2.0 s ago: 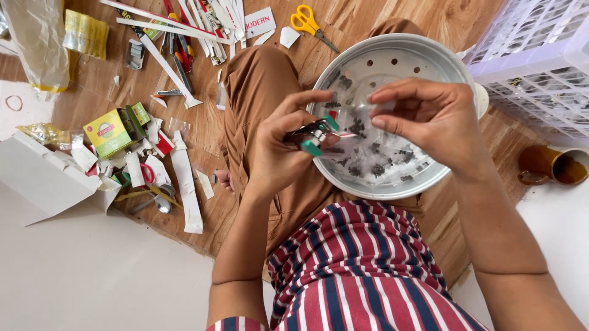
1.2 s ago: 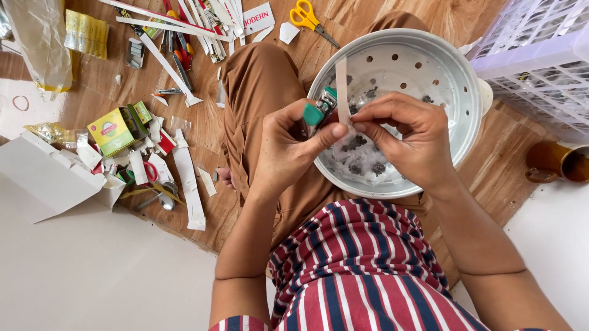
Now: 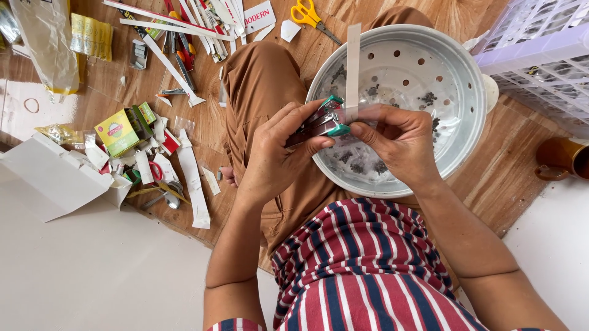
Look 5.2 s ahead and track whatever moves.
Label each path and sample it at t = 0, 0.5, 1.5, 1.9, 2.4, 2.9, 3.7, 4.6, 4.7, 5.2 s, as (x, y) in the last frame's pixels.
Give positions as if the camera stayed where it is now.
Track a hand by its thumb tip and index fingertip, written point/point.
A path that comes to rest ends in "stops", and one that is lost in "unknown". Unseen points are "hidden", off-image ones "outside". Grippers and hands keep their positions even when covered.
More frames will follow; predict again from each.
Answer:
green and metal stapler: (322, 121) (331, 126) (289, 109) (300, 144) (328, 134) (318, 116) (315, 117) (326, 133) stops
white and red cardboard strip: (352, 78) (341, 84) (309, 93) (318, 128) (363, 115) (334, 96) (324, 90) (337, 108) (339, 108) (343, 114)
small clear packet of dark bits: (363, 120) (362, 124) (327, 134) (327, 157) hidden hidden hidden hidden hidden hidden
small clear packet of dark bits: hidden hidden hidden (420, 107) (388, 106) (360, 106) (348, 131) (354, 133) (358, 132) (357, 129)
left hand: (332, 140)/(324, 98) (342, 139)/(337, 104) (327, 121)/(313, 114) (324, 148)/(318, 143) (350, 137)/(342, 135) (349, 128)/(335, 133) (336, 119)/(320, 134) (340, 144)/(335, 117) stops
right hand: (347, 125)/(348, 114) (344, 129)/(344, 118) (391, 120)/(411, 114) (407, 108)/(427, 86) (379, 116)/(388, 103) (354, 127)/(358, 118) (333, 142)/(334, 131) (339, 149)/(343, 118) (342, 150)/(347, 113) (342, 140)/(349, 116)

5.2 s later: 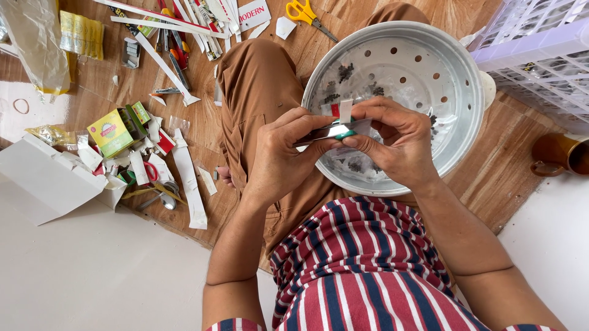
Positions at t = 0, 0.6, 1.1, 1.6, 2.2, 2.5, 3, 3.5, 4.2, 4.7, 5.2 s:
green and metal stapler: (326, 132) (323, 106) (326, 112) (312, 112) (333, 110) (330, 108) (327, 110) (324, 124) (360, 89) (307, 111) (323, 132)
white and red cardboard strip: (343, 111) (343, 135) (384, 69) (384, 69) (384, 69) (384, 69) (384, 69) (384, 69) (371, 127) (323, 103) (356, 124)
small clear packet of dark bits: hidden hidden hidden hidden hidden hidden hidden hidden hidden (428, 121) (412, 141)
left hand: (341, 140)/(337, 116) (324, 123)/(321, 98) (323, 135)/(321, 109) (319, 173)/(316, 162) (343, 165)/(345, 164) (336, 161)/(337, 161) (322, 147)/(322, 130) (344, 143)/(321, 118) (374, 105)/(367, 89) (349, 120)/(292, 53) (344, 146)/(352, 147)
right hand: (342, 138)/(349, 114) (351, 116)/(371, 78) (330, 101)/(333, 86) (336, 74)/(323, 60) (350, 83)/(333, 67) (343, 86)/(328, 66) (334, 98)/(323, 84) (318, 140)/(319, 112) (419, 110)/(431, 91) (436, 86)/(443, 81) (422, 114)/(430, 104)

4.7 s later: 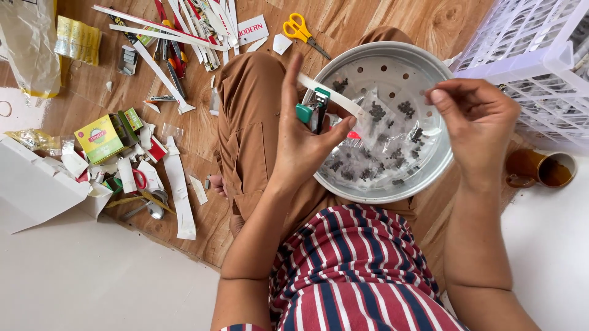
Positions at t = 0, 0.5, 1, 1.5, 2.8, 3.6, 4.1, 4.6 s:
green and metal stapler: (314, 109) (328, 130) (333, 117) (318, 111) (329, 115) (324, 103) (324, 109) (335, 121)
white and red cardboard strip: (335, 97) (365, 116) (361, 96) (348, 89) (359, 83) (360, 77) (366, 74) (355, 95)
small clear packet of dark bits: (421, 124) (409, 140) (389, 110) (397, 115) (362, 128) (361, 124) (366, 116) (368, 118)
left hand: (353, 119)/(303, 56) (347, 143)/(356, 143) (348, 123)/(360, 112) (336, 118)/(346, 109) (358, 109)/(346, 114) (356, 116)/(346, 90) (343, 132)/(334, 87) (357, 137)/(350, 108)
right hand: (428, 93)/(434, 89) (418, 115)/(425, 106) (406, 111)/(395, 92) (404, 114)/(407, 107) (349, 127)/(349, 120) (353, 118)/(352, 112) (360, 117)/(360, 109) (355, 128)/(356, 111)

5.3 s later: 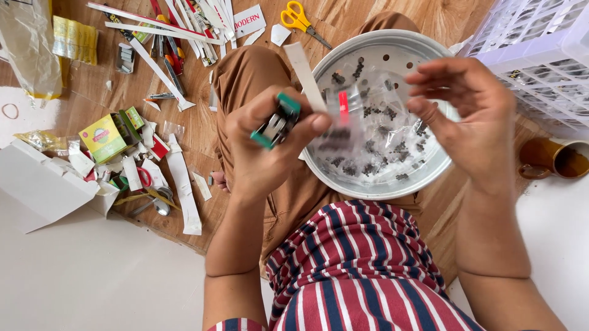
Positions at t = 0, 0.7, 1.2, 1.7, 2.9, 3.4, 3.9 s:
green and metal stapler: (276, 120) (288, 186) (307, 150) (303, 148) (300, 141) (306, 124) (321, 139)
white and red cardboard strip: (311, 85) (334, 169) (352, 126) (339, 117) (336, 109) (346, 95) (329, 120)
small clear packet of dark bits: (337, 134) (337, 197) (342, 170) (344, 161) hidden hidden hidden
small clear packet of dark bits: hidden (401, 87) (405, 145) (410, 136) (352, 136) (359, 128) (359, 133)
left hand: (328, 123)/(316, 119) (333, 193)/(331, 181) (350, 150)/(344, 143) (346, 141)/(341, 139) (344, 128)/(336, 127) (321, 152)/(306, 93) (344, 158)/(336, 127)
right hand: (398, 113)/(411, 80) (404, 88)/(407, 82) (378, 136)/(371, 146) (410, 137)/(415, 130) (336, 143)/(338, 133) (345, 137)/(349, 124) (347, 146)/(347, 124)

